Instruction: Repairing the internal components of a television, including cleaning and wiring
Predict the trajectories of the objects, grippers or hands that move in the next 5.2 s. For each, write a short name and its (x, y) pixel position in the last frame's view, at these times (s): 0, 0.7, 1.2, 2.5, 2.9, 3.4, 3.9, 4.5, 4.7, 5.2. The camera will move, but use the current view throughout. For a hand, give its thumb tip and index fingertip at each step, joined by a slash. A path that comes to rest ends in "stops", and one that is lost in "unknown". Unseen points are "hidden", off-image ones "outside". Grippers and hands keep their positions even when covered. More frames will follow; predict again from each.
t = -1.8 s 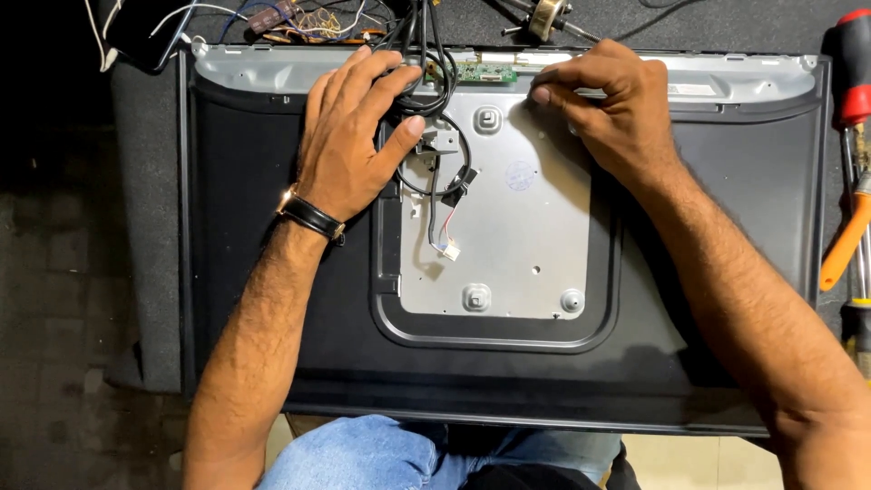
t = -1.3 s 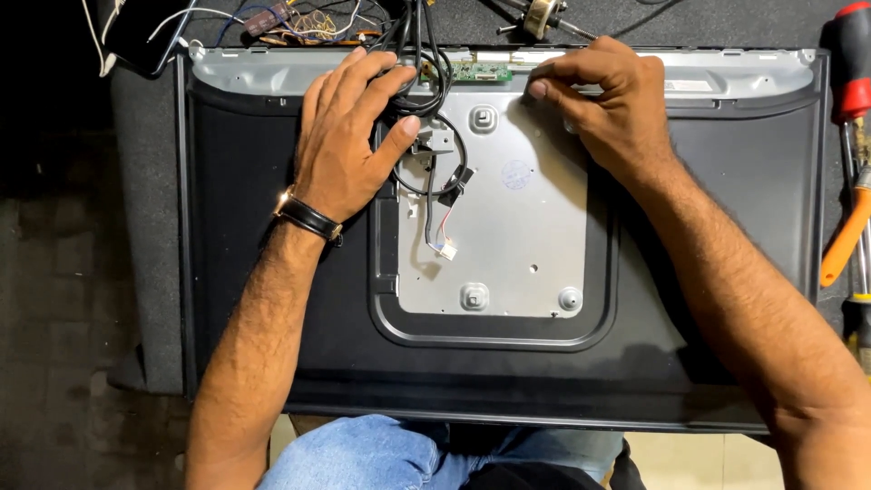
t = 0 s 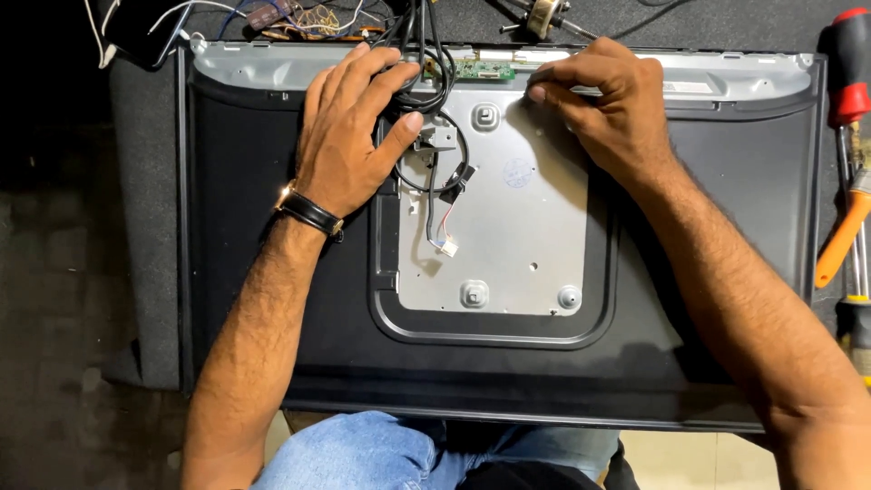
small flat metal blade: (528, 87) (645, 60) (622, 77) (614, 75) (613, 78) (617, 71) (615, 69) (615, 70) stops
left hand: (415, 118)/(412, 67) (412, 117)/(412, 69) (414, 112)/(411, 68) (573, 199)/(552, 100) (584, 200)/(559, 95) (555, 212)/(554, 127) (580, 250)/(562, 145) (565, 261)/(559, 170) (555, 217)/(533, 113) (581, 235)/(527, 114)
right hand: (531, 86)/(535, 78) (658, 47)/(662, 62) (637, 64)/(641, 75) (625, 62)/(626, 72) stops

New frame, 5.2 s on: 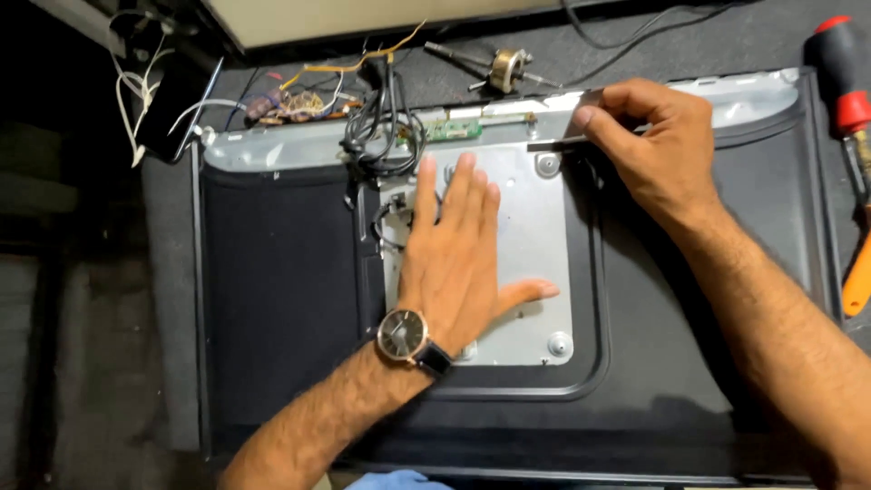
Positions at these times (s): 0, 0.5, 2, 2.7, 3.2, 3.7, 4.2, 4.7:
small flat metal blade: (576, 120) (580, 119) (479, 136) stops
left hand: (560, 279)/(493, 166) (563, 263)/(498, 138) (387, 177)/(392, 139) stops
right hand: (585, 105)/(591, 116) (583, 107)/(588, 116) (479, 132)/(488, 126) (481, 132)/(486, 131) (481, 131)/(488, 136) stops

